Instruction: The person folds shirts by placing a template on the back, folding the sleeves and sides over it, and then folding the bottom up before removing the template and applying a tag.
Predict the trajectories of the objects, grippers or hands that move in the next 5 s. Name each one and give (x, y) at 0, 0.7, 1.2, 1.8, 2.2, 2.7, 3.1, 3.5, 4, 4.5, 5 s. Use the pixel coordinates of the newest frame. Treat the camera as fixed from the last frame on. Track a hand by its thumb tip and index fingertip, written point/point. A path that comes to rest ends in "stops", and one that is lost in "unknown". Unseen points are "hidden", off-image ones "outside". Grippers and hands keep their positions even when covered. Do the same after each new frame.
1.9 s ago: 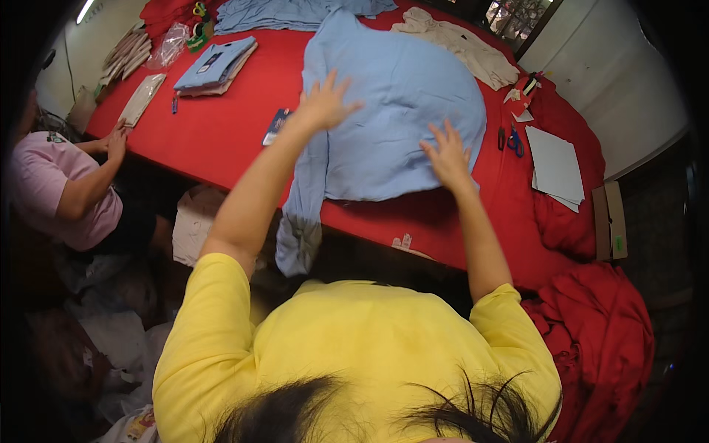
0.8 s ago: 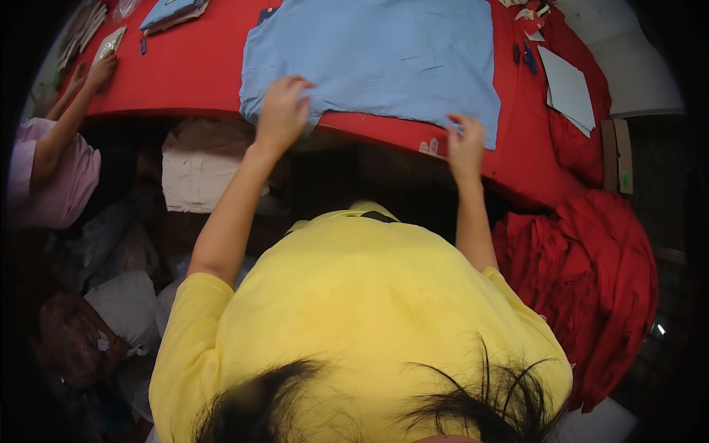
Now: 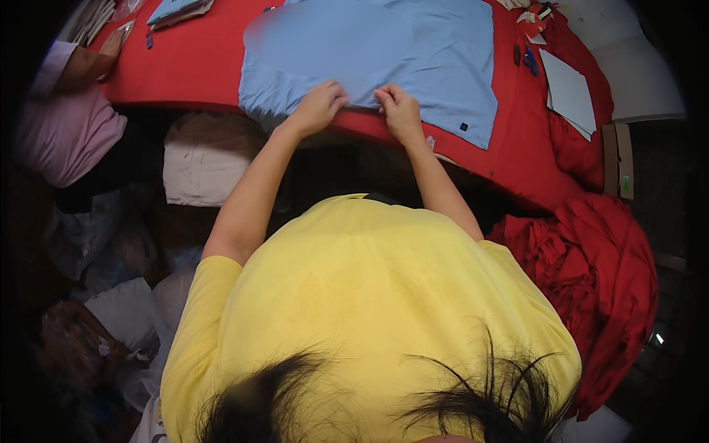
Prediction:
light blue long-sleeved shirt: (374, 53) (378, 49) (373, 49) (394, 49) (393, 36) (374, 55) (375, 62) (374, 58) (373, 52) (386, 58) (368, 57)
left hand: (346, 99)/(342, 99) (391, 148)/(389, 142) outside/(428, 415) (251, 76)/(239, 79) (234, 74)/(230, 65) (274, 59)/(267, 43) (289, 11)/(287, 5) outside outside outside outside
right hand: (374, 95)/(376, 100) (464, 115)/(467, 115) (476, 133)/(478, 129) (483, 139)/(490, 140) (507, 152)/(516, 144) (473, 105)/(485, 98) (470, 54)/(476, 47) (460, 21)/(473, 17) (455, 21)/(466, 15) unknown

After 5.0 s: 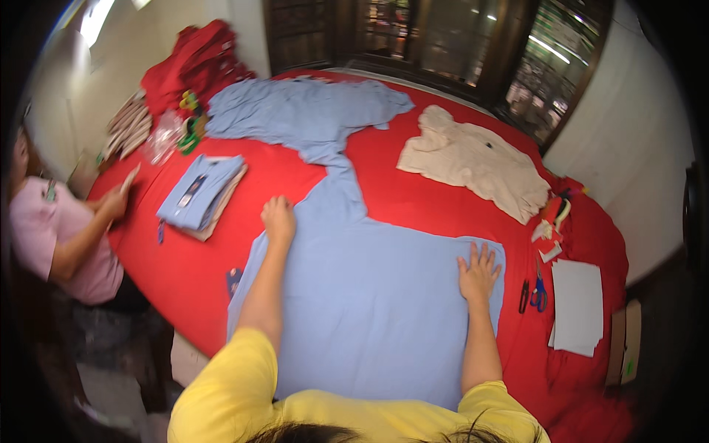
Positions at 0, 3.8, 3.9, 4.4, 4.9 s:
light blue long-sleeved shirt: (371, 301) (367, 318) stops

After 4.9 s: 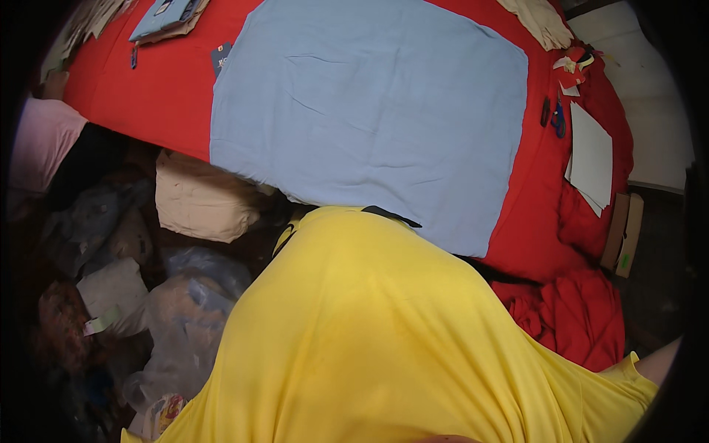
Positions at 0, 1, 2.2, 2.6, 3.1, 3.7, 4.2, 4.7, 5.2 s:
light blue long-sleeved shirt: (374, 105) (374, 105) (374, 105) (374, 105) (374, 105) (374, 105) (380, 93) (382, 91) (389, 90)
left hand: outside outside outside outside outside (257, 55)/(255, 37) (295, 19)/(285, 4) (305, 12)/outside (264, 51)/(252, 31)

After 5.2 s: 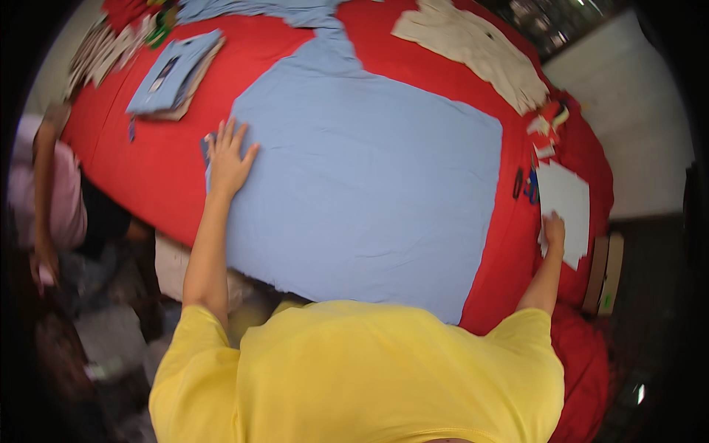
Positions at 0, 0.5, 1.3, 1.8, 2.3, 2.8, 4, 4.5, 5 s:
light blue long-sleeved shirt: (363, 183) (332, 191) (342, 186) (306, 189) (308, 199) (308, 199) (328, 220) (355, 224) (353, 228)
cardboard folding template: (565, 205) (546, 159) (582, 187) (345, 121) (266, 159) (267, 161) (217, 154) stops
left hand: (246, 149)/(233, 127) (213, 187)/(204, 184) (207, 187)/(201, 178) (208, 188)/(198, 176) (209, 191)/(199, 172) (273, 157)/(257, 134) (249, 163)/(257, 133) (241, 162)/(256, 143) (238, 168)/(255, 147)
right hand: (538, 210)/(550, 205) (551, 178)/(554, 176) (578, 195)/(581, 197) (420, 122)/(419, 101) (292, 115)/(286, 101) (295, 116)/(290, 100) (350, 117)/(338, 109) (485, 231)/(484, 218) (452, 189)/(468, 172)

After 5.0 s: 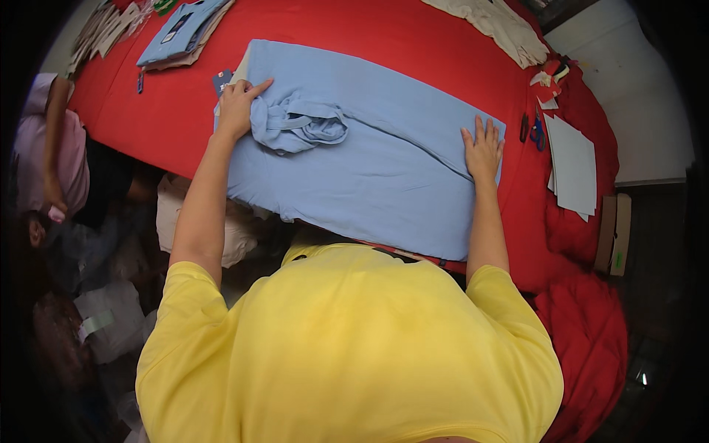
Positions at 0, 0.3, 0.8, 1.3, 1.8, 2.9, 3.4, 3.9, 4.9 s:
light blue long-sleeved shirt: (366, 150) (357, 144) (342, 146) (330, 145) (311, 125) (345, 102) (353, 119) (341, 115) (342, 117)
left hand: (251, 101)/(269, 82) (250, 101)/(262, 86) (268, 112)/(268, 82) (264, 110)/(262, 81) (255, 64)/(269, 85) (264, 72)/(263, 63) (258, 96)/(256, 86) (268, 96)/(261, 91) (239, 94)/(234, 85)
right hand: (462, 130)/(477, 116) (332, 140)/(324, 122) (396, 84)/(400, 74) (294, 188)/(284, 169) (278, 110)/(276, 107) (479, 126)/(487, 120) (474, 159)/(493, 153) (349, 51)/(337, 37) (400, 126)/(384, 114)

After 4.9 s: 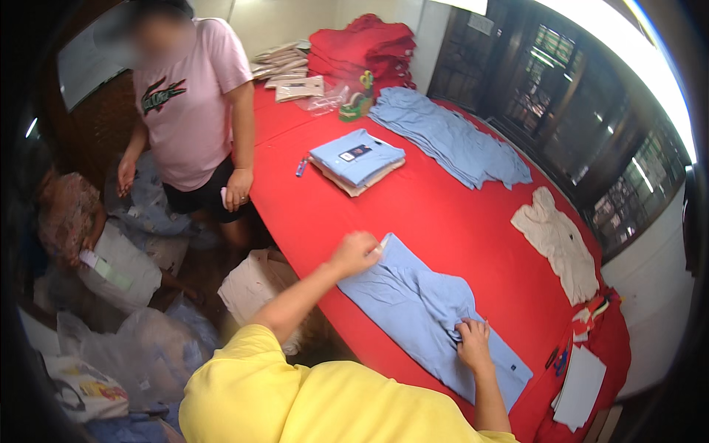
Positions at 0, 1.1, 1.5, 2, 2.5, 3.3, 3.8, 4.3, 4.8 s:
light blue long-sleeved shirt: (434, 316) (440, 329) (439, 331) (442, 334) (438, 327) (438, 330) (435, 326) (433, 324) (421, 318)
left hand: (372, 253)/(372, 243) (383, 288)/(393, 262) (377, 268)/(384, 262) (377, 270)/(388, 265) (373, 263)/(385, 257) (376, 263)/(382, 258) (443, 343)/(456, 328) (462, 334)/(457, 323) (448, 334)/(462, 319)
right hand: (465, 336)/(460, 324) (479, 323)/(479, 308) (466, 350)/(467, 335) (491, 366)/(501, 355) (476, 350)/(495, 341) (418, 309)/(430, 289) (504, 385)/(519, 390) (464, 364)/(478, 348) (477, 332)/(477, 323)

